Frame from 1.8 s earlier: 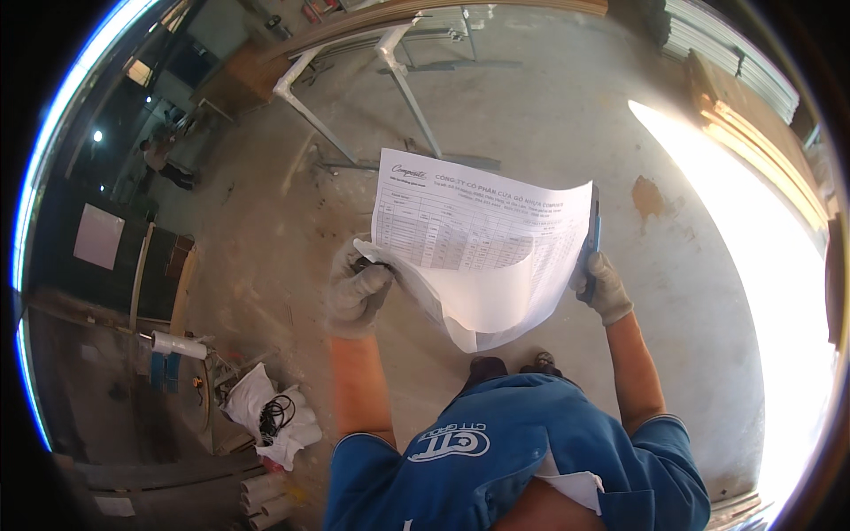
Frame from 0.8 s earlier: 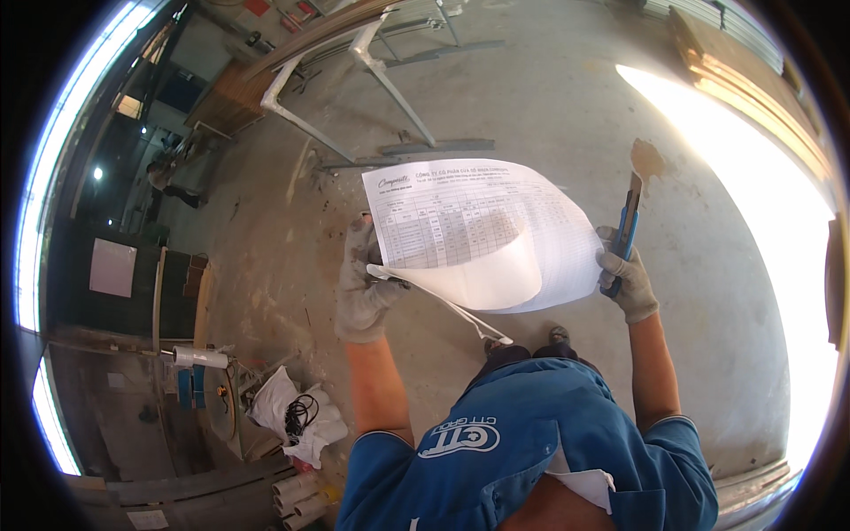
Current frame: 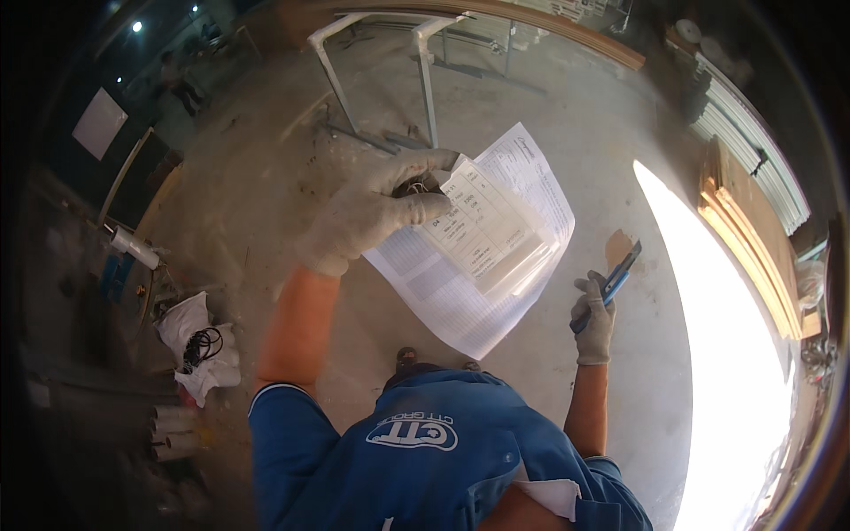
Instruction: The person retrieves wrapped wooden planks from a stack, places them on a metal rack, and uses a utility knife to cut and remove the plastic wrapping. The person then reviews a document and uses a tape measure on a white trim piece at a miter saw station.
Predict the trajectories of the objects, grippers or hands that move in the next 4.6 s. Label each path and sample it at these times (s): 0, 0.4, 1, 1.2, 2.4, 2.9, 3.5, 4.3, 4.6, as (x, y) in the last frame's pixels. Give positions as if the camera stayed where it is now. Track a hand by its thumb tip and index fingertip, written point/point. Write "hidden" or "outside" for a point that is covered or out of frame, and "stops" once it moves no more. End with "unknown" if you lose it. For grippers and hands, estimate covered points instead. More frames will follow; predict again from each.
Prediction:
clipped printed document with label sheets: (475, 239) (486, 238) (493, 263) (497, 270) (498, 287) (519, 279) (509, 283) (512, 282) (518, 282)
blue utility knife: (611, 284) (620, 268) (606, 279) (603, 285) (593, 308) (630, 302) (614, 307) (608, 293) (606, 300)
left hand: (450, 207)/(460, 166) (483, 212)/(498, 175) (497, 235)/(514, 197) (500, 242)/(516, 206) (509, 255)/(513, 225) (505, 249)/(516, 226) (506, 249)/(514, 229) (508, 255)/(518, 232) (504, 272)/(512, 232)
right hand: (592, 283)/(589, 275) (595, 282)/(582, 258) (576, 306)/(562, 268) (577, 313)/(559, 278) (564, 343)/(551, 307) (601, 319)/(590, 289) (576, 322)/(570, 299) (568, 312)/(564, 297) (570, 320)/(565, 301)

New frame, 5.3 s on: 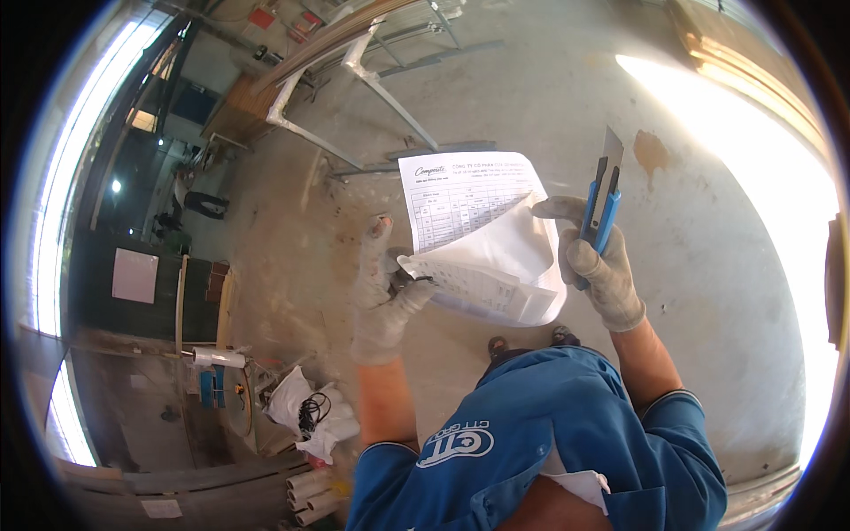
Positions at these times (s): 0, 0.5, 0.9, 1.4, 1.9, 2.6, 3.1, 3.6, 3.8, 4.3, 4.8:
clipped printed document with label sheets: (478, 236) (495, 238) (498, 225) (489, 231) (470, 260) (478, 242) (487, 234) (492, 228) (493, 231) (498, 236) (500, 234)
blue utility knife: (600, 206) (567, 247) (487, 304) (477, 309) (619, 200) (608, 208) (637, 198) (652, 199) (658, 197) (666, 200) (666, 202)
left hand: (431, 290)/(376, 218) (439, 272)/(405, 223) (441, 275)/(433, 236) (439, 277)/(448, 245) (421, 294)/(429, 260) (407, 283)/(409, 259) (406, 263)/(404, 255) (407, 271)/(403, 271) (404, 277)/(403, 278) stops
right hand: (583, 250)/(547, 211) (557, 295)/(521, 260) (493, 356)/(460, 276) (478, 349)/(456, 272) (614, 207)/(586, 197) (637, 193)/(583, 197) (621, 205)/(608, 205) (623, 200)/(621, 205) (629, 203)/(625, 206) (637, 204)/(634, 210) (637, 207)/(637, 216)

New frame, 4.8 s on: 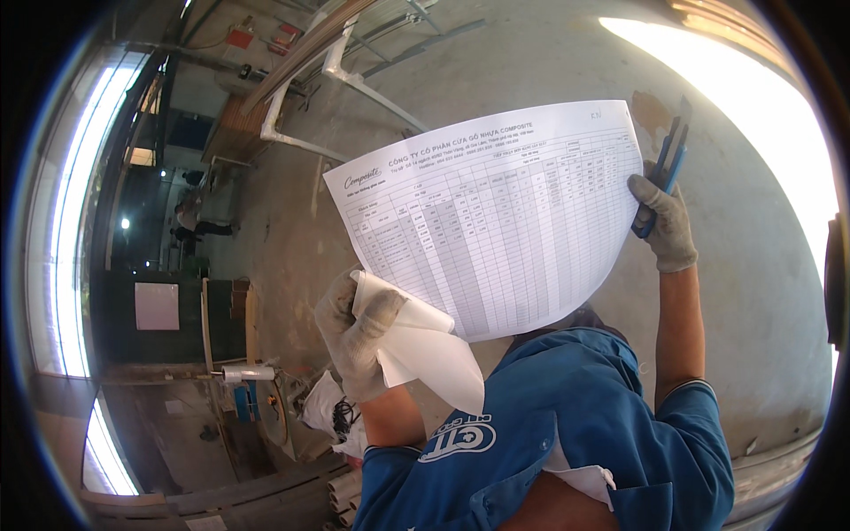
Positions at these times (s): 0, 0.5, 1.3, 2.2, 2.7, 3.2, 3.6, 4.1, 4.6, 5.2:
clipped printed document with label sheets: (483, 228) (486, 229) (484, 230) (479, 227) (481, 227) (479, 231) (477, 235) (477, 238) (477, 240) (480, 245)
blue utility knife: (664, 169) (663, 173) (663, 172) (661, 173) (657, 173) (655, 175) (653, 177) (652, 177) (653, 180) (655, 184)
left hand: (388, 292)/(389, 289) (390, 294)/(391, 285) (387, 298)/(386, 295) (385, 293)/(384, 291) (387, 292)/(385, 291) (387, 295)/(384, 294) (386, 300)/(385, 295) (387, 302)/(387, 294) (387, 307)/(384, 303) (389, 316)/(386, 307)
right hand: (633, 178)/(635, 186) (634, 180)/(634, 187) (633, 180)/(631, 185) (630, 179)/(630, 187) (627, 184)/(626, 189) (625, 184)/(623, 190) (623, 185)/(621, 191) stops

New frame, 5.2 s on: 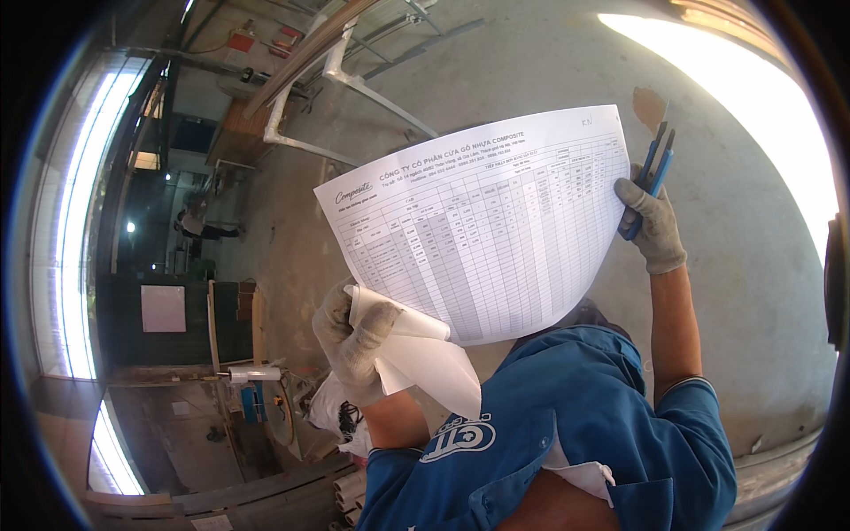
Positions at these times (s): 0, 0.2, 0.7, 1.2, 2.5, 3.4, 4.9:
clipped printed document with label sheets: (474, 235) (473, 237) (484, 230) (515, 229) (385, 85) (396, 35) (398, 30)
blue utility knife: (651, 173) (653, 173) (647, 179) (635, 180) (489, 15) outside outside
left hand: (384, 304)/(381, 296) (381, 307)/(379, 300) (388, 288)/(389, 288) (393, 258)/(422, 235) (333, 123)/(341, 121) (354, 67)/(349, 57) (356, 55)/(351, 46)
right hand: (620, 181)/(617, 187) (621, 181)/(618, 187) (615, 183)/(616, 191) (607, 186)/(608, 194) (468, 26)/(480, 35) outside/(490, 3) (489, 1)/(496, 7)

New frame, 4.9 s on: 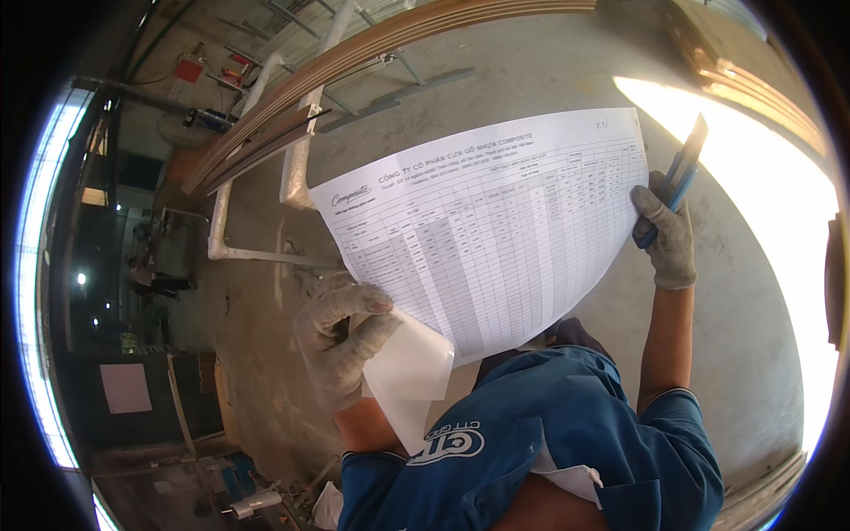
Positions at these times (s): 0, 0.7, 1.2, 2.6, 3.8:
clipped printed document with label sheets: (478, 239) (495, 226) (488, 223) (483, 242) (479, 245)
blue utility knife: (675, 182) (665, 168) (660, 166) (664, 180) (658, 185)
left hand: (398, 324)/(385, 307) (430, 291)/(425, 280) (419, 294)/(412, 284) (406, 328)/(397, 317) (406, 336)/(398, 326)
right hand: (640, 189)/(635, 191) (633, 172)/(629, 177) (630, 171)/(629, 183) (632, 188)/(626, 192) (629, 196)/(627, 199)

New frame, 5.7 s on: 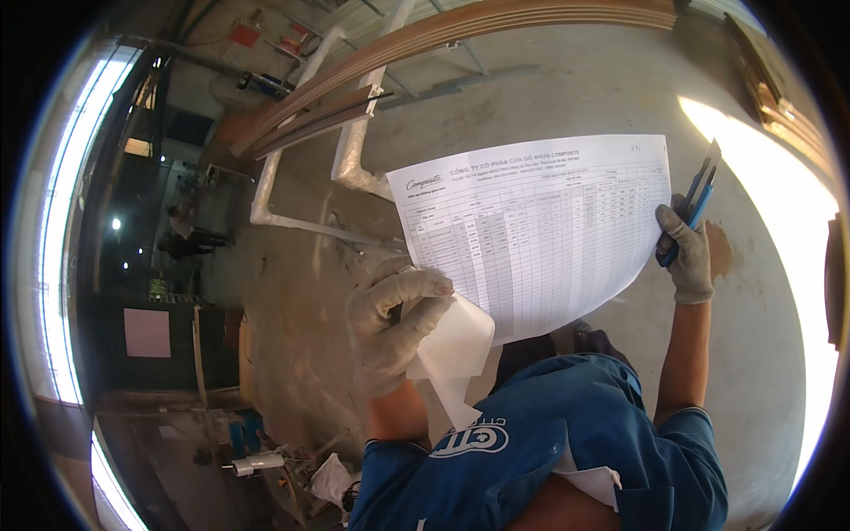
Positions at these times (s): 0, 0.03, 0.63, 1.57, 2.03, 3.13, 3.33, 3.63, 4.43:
clipped printed document with label sheets: (523, 239) (523, 240) (511, 220) (419, 128) (392, 119) (374, 125) stops
blue utility knife: (691, 206) (691, 205) (689, 178) (503, 44) (469, 80) (462, 70) (446, 96) (388, 185) (341, 426)
left hand: (446, 303)/(444, 290) (446, 303)/(443, 290) (398, 236)/(417, 215) (346, 145)/(333, 129) (322, 117)/(317, 108) (353, 189)/(346, 179) (428, 193)/(430, 181) (412, 225)/(420, 230) (351, 427)/(363, 425)
right hand: (662, 204)/(664, 218) (662, 204)/(665, 219) (647, 184)/(657, 194) (480, 66)/(493, 70) (447, 92)/(460, 95) (454, 75)/(459, 75) (438, 108)/(440, 98) (372, 196)/(382, 180) (340, 428)/(324, 436)

